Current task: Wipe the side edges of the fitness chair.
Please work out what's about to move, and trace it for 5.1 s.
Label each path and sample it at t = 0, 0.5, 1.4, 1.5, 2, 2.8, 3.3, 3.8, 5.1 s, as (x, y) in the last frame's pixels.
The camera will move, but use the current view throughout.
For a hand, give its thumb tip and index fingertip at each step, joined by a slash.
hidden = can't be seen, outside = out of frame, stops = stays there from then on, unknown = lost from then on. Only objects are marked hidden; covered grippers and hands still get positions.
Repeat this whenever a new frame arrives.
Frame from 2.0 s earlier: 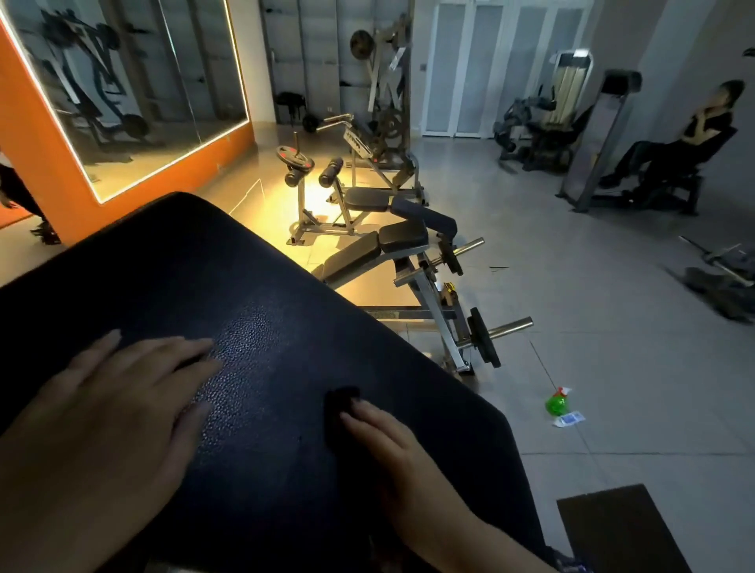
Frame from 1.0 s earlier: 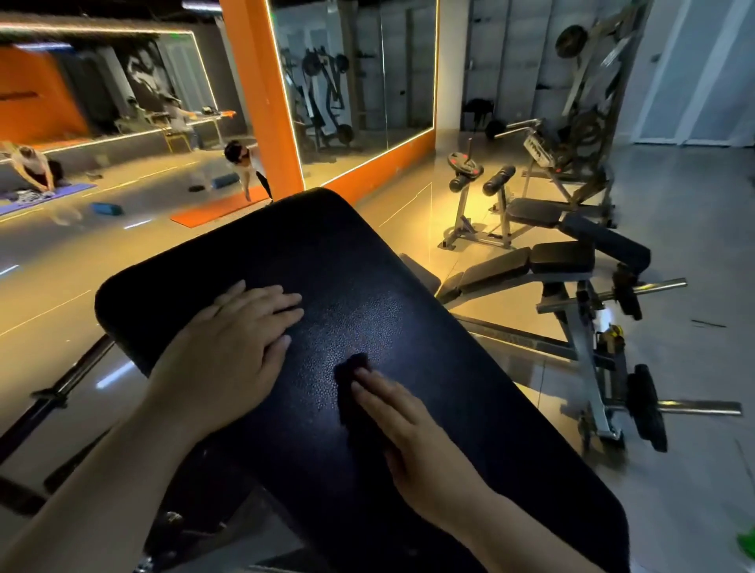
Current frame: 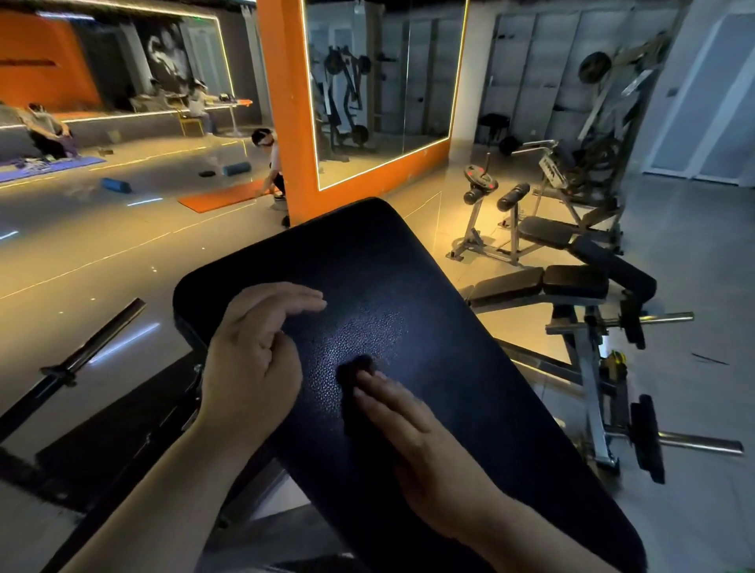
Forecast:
dark red cleaning cloth: (356, 396) (354, 417) (431, 556) outside outside (612, 549) (576, 552) outside (509, 556)
left hand: (273, 335)/(318, 304) (305, 348)/(345, 330) (375, 456)/(403, 434) (381, 456)/(407, 434) (417, 478)/(428, 445) (495, 534)/(500, 493) (512, 545)/(524, 509) outside/(537, 559) outside/(470, 570)
right hand: (394, 436)/(364, 385) (394, 463)/(362, 407) outside/(433, 527) outside/(521, 563) outside (621, 542)/(621, 494) (584, 537)/(584, 480) outside (547, 529)/(545, 506)

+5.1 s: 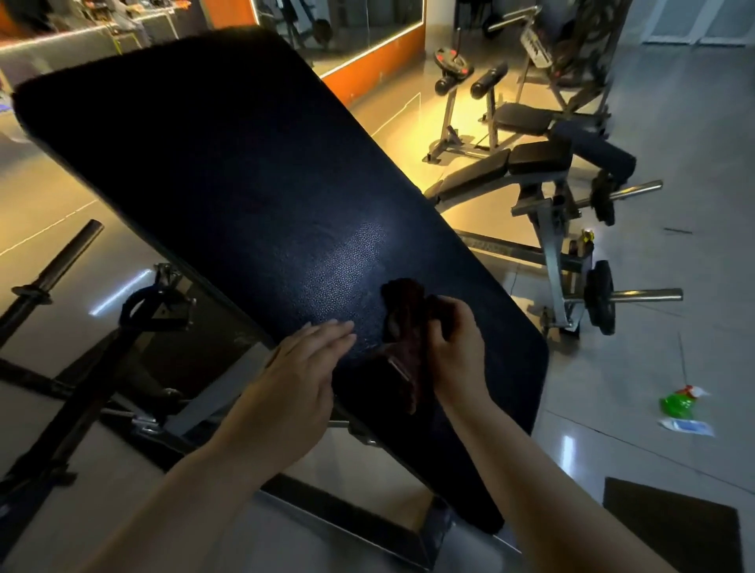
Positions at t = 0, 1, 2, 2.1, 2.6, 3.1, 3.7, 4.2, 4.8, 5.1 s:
dark red cleaning cloth: (403, 337) (373, 327) (430, 373) (451, 424) (496, 446) (514, 426) (507, 371) (465, 349) (363, 318) (365, 298)
left hand: (327, 370)/(353, 333) (305, 322)/(331, 289) (388, 349)/(396, 320) (394, 357)/(405, 322) (444, 390)/(467, 357) (511, 365)/(527, 329) (446, 421)/(462, 377) (392, 371)/(414, 338) (374, 344)/(383, 296) (357, 295)/(358, 247)
right hand: (434, 312)/(435, 296) (360, 331)/(353, 295) (409, 373)/(408, 334) (443, 424)/(437, 380) (492, 447)/(497, 403) (518, 417)/(526, 385) (513, 350)/(519, 328) (458, 328)/(466, 297) (367, 325)/(353, 291) (459, 405)/(473, 366)

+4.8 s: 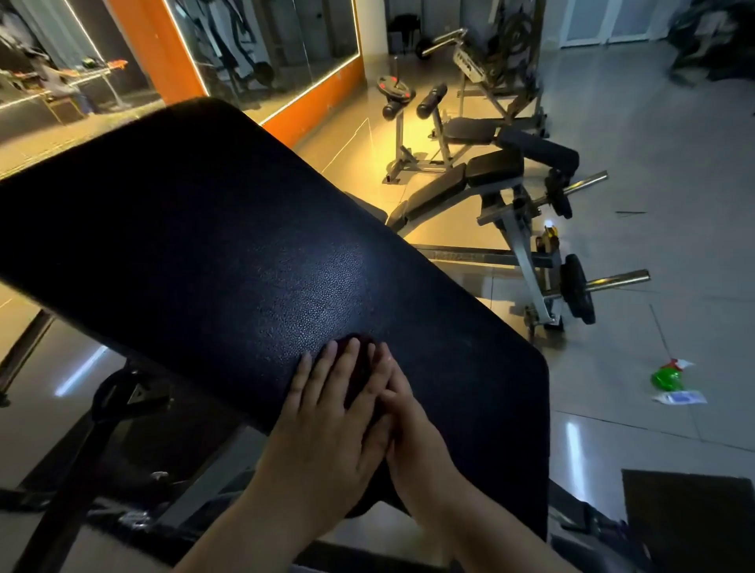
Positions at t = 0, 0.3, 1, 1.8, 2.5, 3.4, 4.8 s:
dark red cleaning cloth: (363, 384) (360, 358) (479, 376) (539, 470) (407, 475) (257, 390) (449, 494)
left hand: (381, 413)/(380, 356) (351, 356)/(344, 305) (493, 353)/(496, 318) (530, 507)/(523, 503) (409, 467)/(418, 443) (273, 419)/(254, 369) (432, 514)/(404, 504)
right hand: (369, 390)/(349, 357) (476, 449)/(481, 404) (527, 450)/(522, 415) (547, 438)/(545, 417) (445, 475)/(448, 425) (394, 478)/(379, 427) (516, 479)/(485, 459)

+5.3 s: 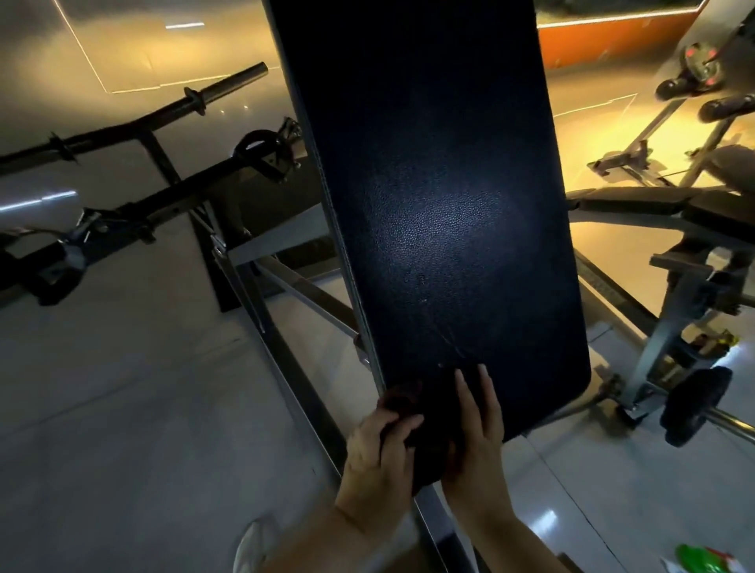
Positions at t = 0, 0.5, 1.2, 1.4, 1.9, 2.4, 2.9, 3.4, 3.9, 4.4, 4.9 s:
dark red cleaning cloth: (419, 419) (418, 389) (455, 360) (482, 398) (465, 439) (484, 425) (481, 334) (417, 267) (397, 275) (389, 364) (346, 256)
left hand: (403, 442)/(417, 415) (407, 402)/(449, 362) (435, 356)/(456, 316) (464, 416)/(487, 383) (431, 405)/(451, 392) (388, 396)/(406, 370) (369, 378)/(389, 346) (349, 320)/(346, 279) (373, 389)/(361, 338) (400, 386)/(400, 361) (409, 274)/(386, 231)
right hand: (442, 425)/(464, 374) (464, 437)/(469, 396) (471, 445)/(480, 407) (501, 431)/(510, 396) (483, 429)/(520, 405) (490, 419)/(509, 382) (484, 336)/(502, 295) (431, 283)/(425, 239) (414, 290)/(393, 255) (391, 407)/(397, 354) (468, 402)/(486, 355)

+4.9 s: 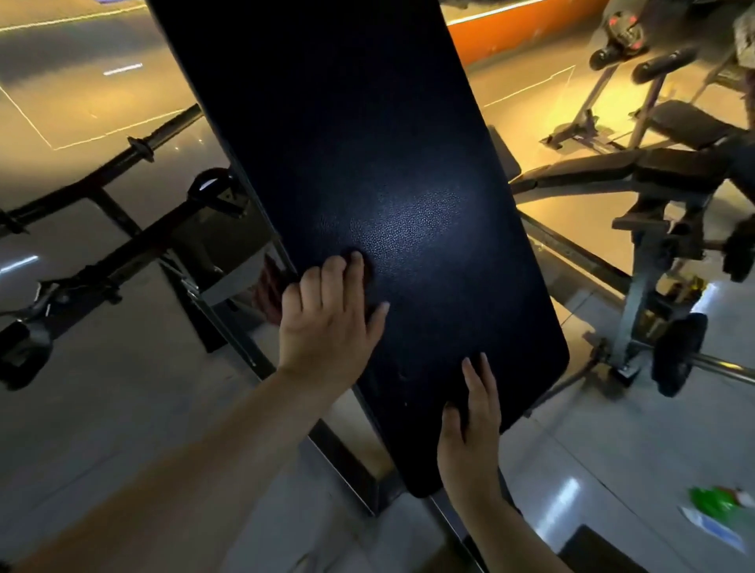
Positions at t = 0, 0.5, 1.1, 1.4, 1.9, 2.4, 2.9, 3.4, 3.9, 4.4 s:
dark red cleaning cloth: (307, 289) (367, 343) (394, 390) (411, 443) (481, 398) (506, 387) (518, 394) (527, 397) (513, 431) (475, 423)
left hand: (372, 295)/(342, 258) (374, 352)/(400, 318) (413, 356)/(414, 340) (444, 465)/(462, 405) (476, 439)/(496, 399) (483, 445)/(508, 405) (474, 464)/(508, 424) (492, 429)/(510, 400) (487, 462)/(488, 445) (427, 499)/(463, 427)
right hand: (454, 407)/(463, 357) (466, 413)/(471, 367) (488, 415)/(497, 370) (483, 409)/(506, 372) (500, 409)/(522, 375) (513, 399)/(533, 367) (526, 409)/(543, 367) (526, 415)/(544, 380) (509, 433)/(520, 393) (470, 463)/(485, 415)

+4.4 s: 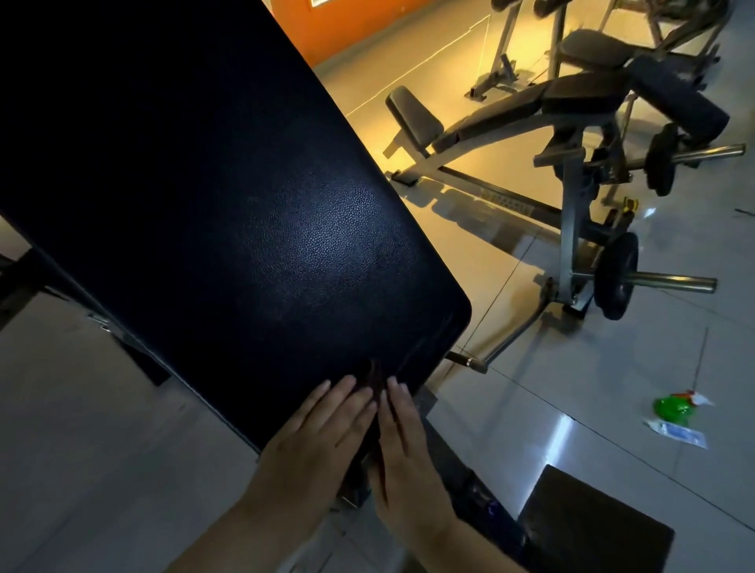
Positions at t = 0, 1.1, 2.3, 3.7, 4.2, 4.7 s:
dark red cleaning cloth: (375, 402) (422, 348) (408, 353) (310, 440) (213, 388) (183, 328)
left hand: (328, 499)/(359, 410) (293, 436)/(316, 392) (300, 428)/(316, 388) (241, 427)/(253, 378) (120, 405)/(116, 353) (195, 439)/(142, 389)
right hand: (375, 446)/(383, 391) (445, 352)/(446, 309) (386, 392)/(385, 354) (297, 487)/(268, 472) (220, 453)/(190, 426) (212, 359)/(175, 337)

